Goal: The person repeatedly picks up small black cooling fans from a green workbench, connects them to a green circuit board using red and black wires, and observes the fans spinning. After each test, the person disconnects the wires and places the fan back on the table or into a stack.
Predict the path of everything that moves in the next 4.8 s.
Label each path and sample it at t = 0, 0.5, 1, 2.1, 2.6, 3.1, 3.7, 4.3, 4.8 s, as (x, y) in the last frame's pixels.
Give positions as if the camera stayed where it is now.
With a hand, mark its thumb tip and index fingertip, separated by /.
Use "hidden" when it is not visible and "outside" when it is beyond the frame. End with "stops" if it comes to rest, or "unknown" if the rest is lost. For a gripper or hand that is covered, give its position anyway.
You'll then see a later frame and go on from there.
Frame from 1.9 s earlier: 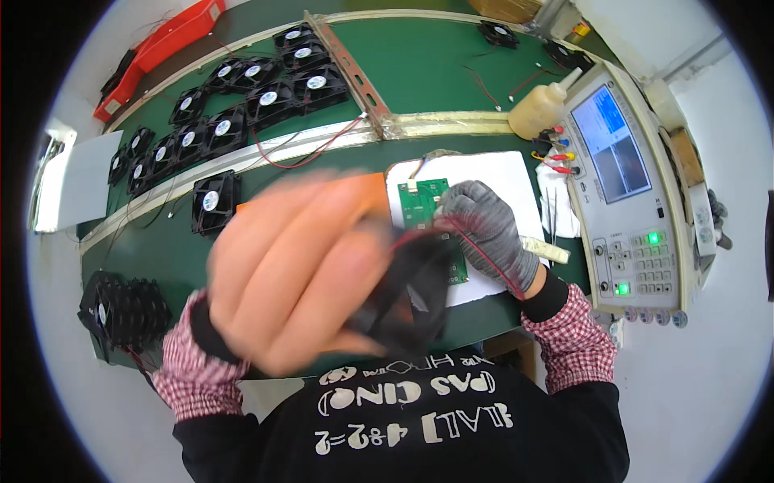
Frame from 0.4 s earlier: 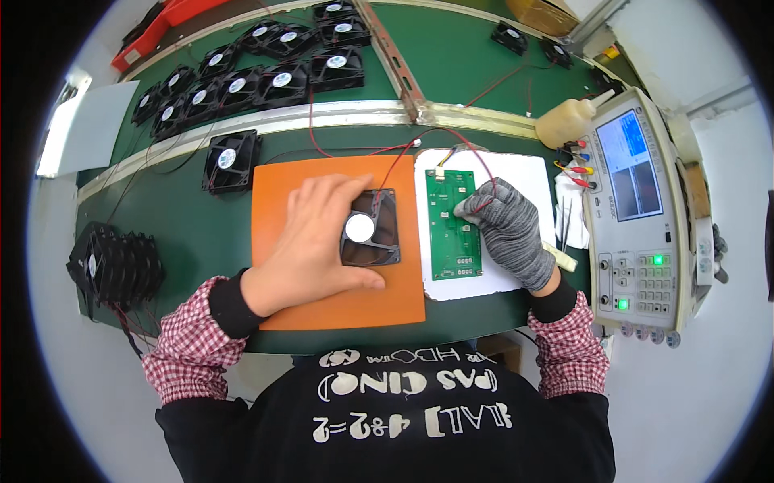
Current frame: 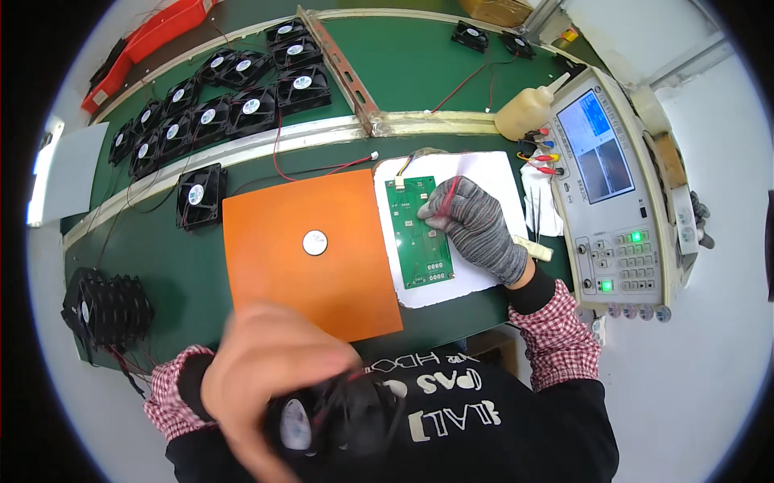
black cooling fan: (333, 420) (366, 322) (479, 34) stops
black cooling fan: (200, 196) (200, 196) (194, 203) (194, 161) (326, 239) (336, 243) (352, 321) (367, 108) (488, 32)
black cooling fan: (302, 87) (302, 87) (302, 87) (302, 87) (302, 87) (302, 87) (302, 87) (246, 131) (212, 165)
left hand: (303, 459)/(333, 365) (377, 366)/(338, 262) (208, 190)/(179, 167) (216, 220)/(250, 191) (318, 261)/(312, 188) (341, 280)/(338, 204) (314, 359)/(285, 245) (360, 149)/(371, 94) (210, 196)/(233, 166)
right hand: (431, 223)/(427, 212) (430, 223)/(429, 210) (433, 217)/(438, 188) (467, 212)/(453, 202) (432, 221)/(433, 210) (427, 224)/(429, 211) (429, 226)/(432, 213) (451, 203)/(468, 166) (447, 219)/(438, 208)

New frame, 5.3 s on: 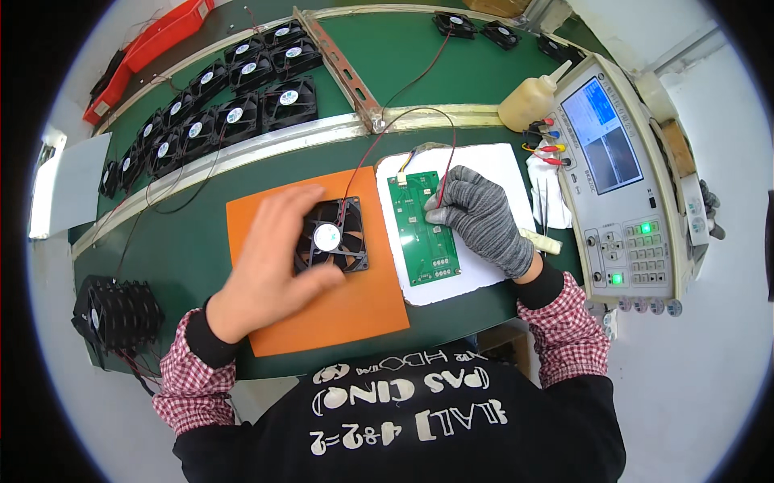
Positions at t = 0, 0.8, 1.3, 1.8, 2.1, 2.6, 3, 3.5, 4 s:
black cooling fan: (330, 235) (313, 368) (454, 20) stops
black cooling fan: (290, 103) (290, 103) (306, 94) (276, 232) (319, 246) (334, 253) (237, 367) (528, 47) (528, 47)
black cooling fan: (237, 118) (237, 118) (237, 118) (237, 118) (237, 118) (237, 118) (237, 118) (269, 108) (367, 282)
left hand: (328, 272)/(322, 194) (316, 369)/(287, 300) (322, 120)/(320, 63) (262, 256)/(305, 233) (295, 251)/(326, 230) (341, 287)/(337, 215) (274, 480)/(316, 320) (312, 103)/(294, 90) (307, 305)/(314, 304)
right hand: (431, 219)/(433, 206) (430, 219)/(432, 207) (454, 192)/(466, 162) (448, 230)/(435, 220) (437, 215)/(437, 205) (427, 220)/(435, 209) (428, 219)/(437, 209) (450, 197)/(459, 178) (443, 244)/(424, 233)

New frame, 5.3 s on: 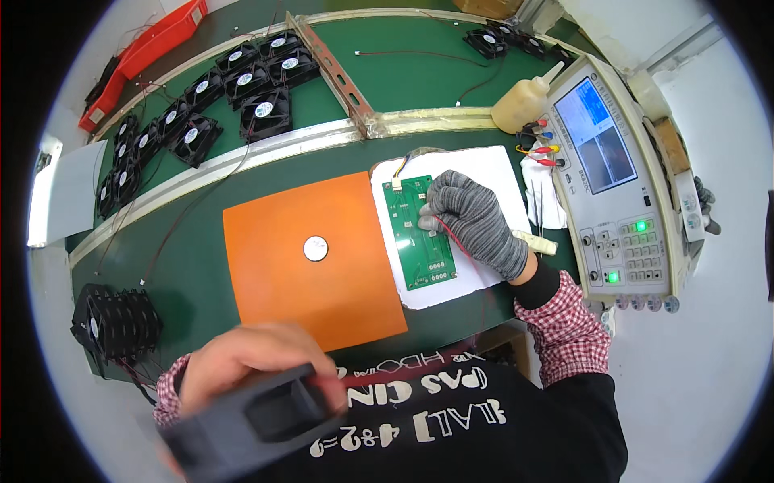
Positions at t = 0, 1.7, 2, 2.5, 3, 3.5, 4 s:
black cooling fan: (252, 423) (456, 21) stops
black cooling fan: (265, 114) (328, 253) (331, 249) (329, 252) (209, 390) (425, 74) (484, 32)
black cooling fan: (291, 66) (291, 66) (291, 66) (291, 66) (291, 66) (291, 66) (399, 150)
black cooling fan: (281, 45) (281, 45) (281, 45) (281, 45) (281, 45) (281, 45) (295, 67)
black cooling fan: (247, 82) (247, 82) (247, 82) (247, 82) (247, 82) (247, 82) (246, 101)
left hand: (313, 430)/(305, 343) (340, 283)/(326, 205) (339, 293)/(333, 201) (339, 291)/(332, 203) (202, 472)/(308, 371) (379, 131)/(373, 48) (365, 220)/(365, 215)
right hand: (423, 227)/(431, 214) (436, 218)/(422, 212) (434, 219)/(421, 212) (428, 230)/(416, 220) (429, 223)/(422, 215) (438, 214)/(436, 204) (410, 271)/(398, 201)

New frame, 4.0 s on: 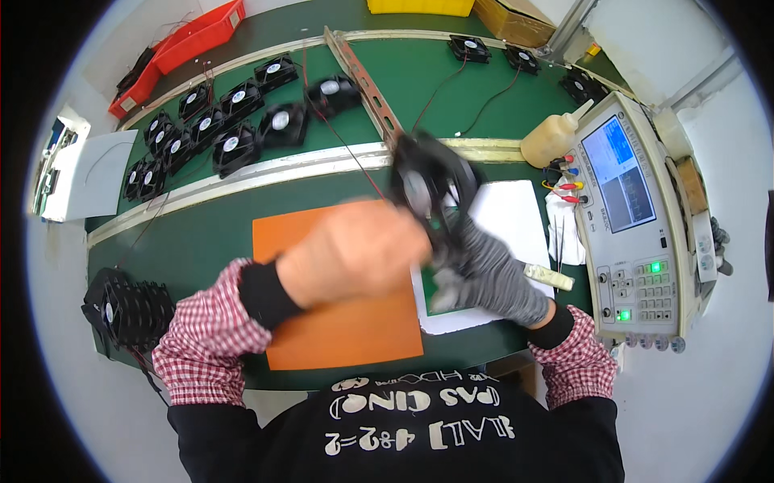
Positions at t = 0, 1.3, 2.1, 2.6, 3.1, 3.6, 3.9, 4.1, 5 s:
black cooling fan: (429, 184) (351, 305) (416, 372) (489, 75) (489, 75) hidden hidden hidden hidden
black cooling fan: (333, 94) (359, 179) (359, 179) (338, 167) (138, 117) (353, 270) (358, 268) (361, 271) (345, 327)
black cooling fan: (283, 123) (266, 193) stops
small knife with cream handle: (549, 277) (549, 277) (549, 277) (549, 277) (549, 277) (549, 277) (549, 277) (549, 277) (535, 269)
left hand: (392, 248)/(393, 244) (357, 333)/(358, 256) (387, 397)/(386, 306) (351, 181)/(344, 127) (122, 141)/(111, 121) (340, 314)/(304, 272) (367, 316)/(343, 229) (361, 309)/(355, 231) (332, 391)/(353, 295)
right hand: (432, 300)/(425, 231) (455, 254)/(436, 239) (451, 253)/(449, 244) (466, 233)/(476, 198) (460, 278)/(447, 258) (455, 250)/(449, 237) (459, 257)/(446, 250) (462, 256)/(447, 248) (547, 255)/(544, 234)

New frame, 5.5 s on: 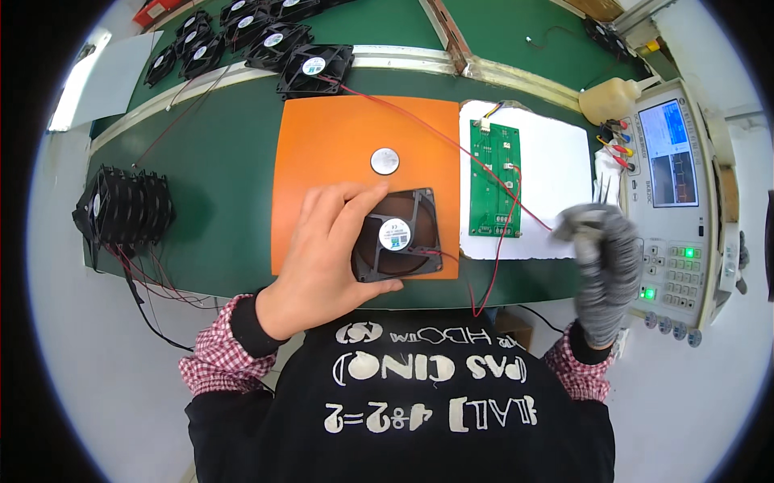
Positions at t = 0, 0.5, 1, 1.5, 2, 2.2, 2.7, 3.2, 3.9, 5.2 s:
small knife with cream handle: (550, 222) (505, 227) (450, 233) (457, 259) (466, 256) (467, 257) (443, 277) (447, 268) (456, 257) (432, 231)
left hand: (383, 283)/(387, 186) (388, 277)/(391, 191) (390, 279)/(394, 191) (408, 273)/(408, 267) (418, 260)/(413, 259) (429, 262)/(419, 260) (388, 232)/(383, 209) (394, 233)/(394, 206) (390, 231)/(391, 183) (379, 275)/(384, 237)
right hand: (562, 238)/(568, 216) (447, 250)/(449, 217) (411, 243)/(440, 227) (426, 281)/(459, 257) (436, 273)/(466, 248) (432, 273)/(461, 248) (411, 295)/(436, 271) (413, 285)/(437, 263) (431, 268)/(441, 247) (430, 241)/(433, 218)

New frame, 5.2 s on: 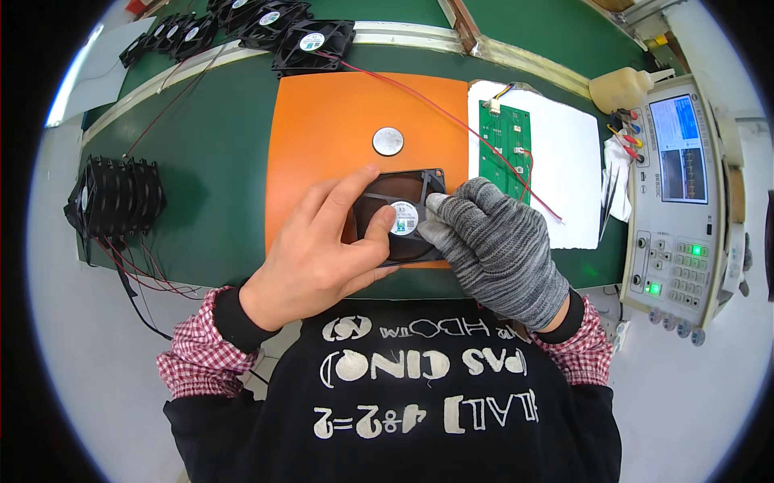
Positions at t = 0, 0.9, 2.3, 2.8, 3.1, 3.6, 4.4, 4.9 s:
black cooling fan: (400, 217) (425, 269) outside stops
black cooling fan: (313, 46) (313, 46) (308, 35) (403, 152) (407, 154) (300, 209) outside outside
small knife with cream handle: (435, 219) (599, 149) stops
left hand: (379, 265)/(385, 225) (398, 318)/(415, 188) (308, 58)/outside (412, 177)/(402, 90) (402, 202)/(425, 105) (376, 338)/(397, 221) outside (458, 239)/(526, 241)
right hand: (435, 230)/(438, 205) (523, 169)/(524, 152) (544, 185)/(540, 154) (513, 159)/(519, 148) (503, 156)/(514, 149) (501, 164)/(512, 154) (544, 149)/(555, 136) (508, 192)/(516, 136)

